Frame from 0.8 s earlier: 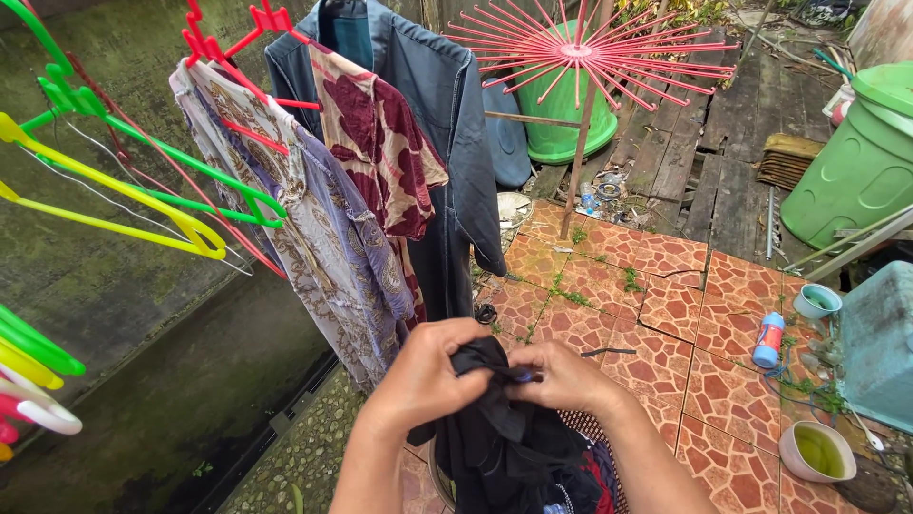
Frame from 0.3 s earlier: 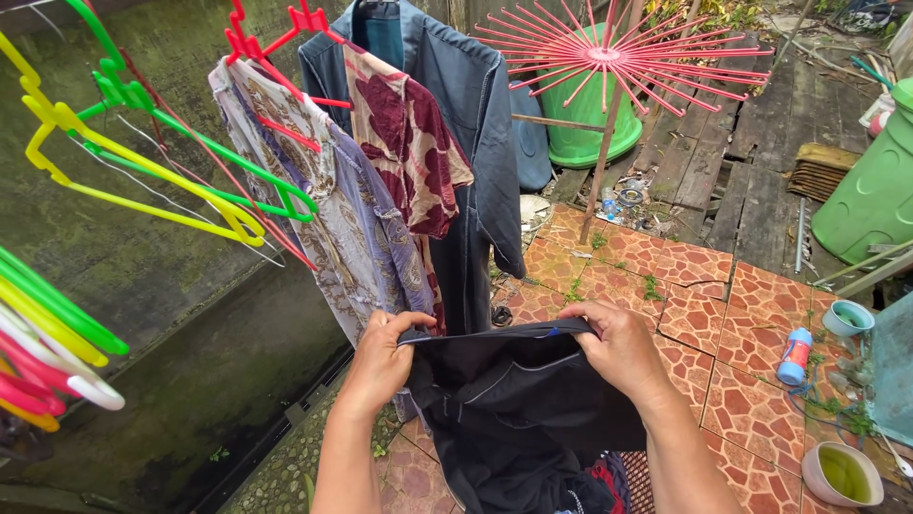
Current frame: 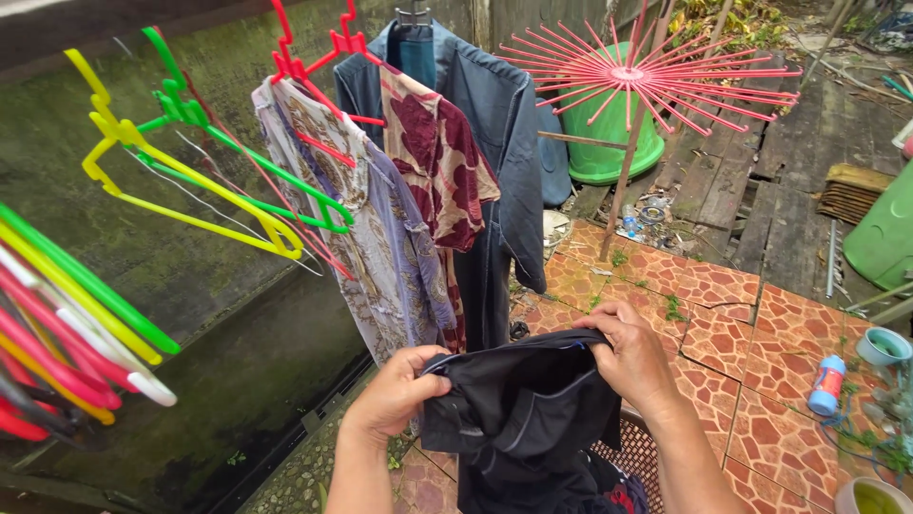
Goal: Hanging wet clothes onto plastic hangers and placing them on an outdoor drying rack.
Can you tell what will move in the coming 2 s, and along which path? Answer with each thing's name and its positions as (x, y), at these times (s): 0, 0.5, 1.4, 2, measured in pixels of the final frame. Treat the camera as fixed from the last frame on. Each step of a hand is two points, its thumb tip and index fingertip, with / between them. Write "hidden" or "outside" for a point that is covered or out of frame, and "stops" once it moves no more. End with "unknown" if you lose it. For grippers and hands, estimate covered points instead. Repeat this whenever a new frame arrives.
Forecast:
black garment: (525, 417) (457, 429) (439, 400) (432, 402)
thin red wire hanger: (275, 190) (275, 190) (339, 204) (313, 131)
left hand: (444, 386)/(456, 374) (445, 360)/(446, 353) (434, 363)/(437, 356) (429, 366)/(432, 359)
right hand: (595, 340)/(579, 322) (501, 343)/(488, 311) (302, 152)/(316, 146) (330, 132)/(343, 138)

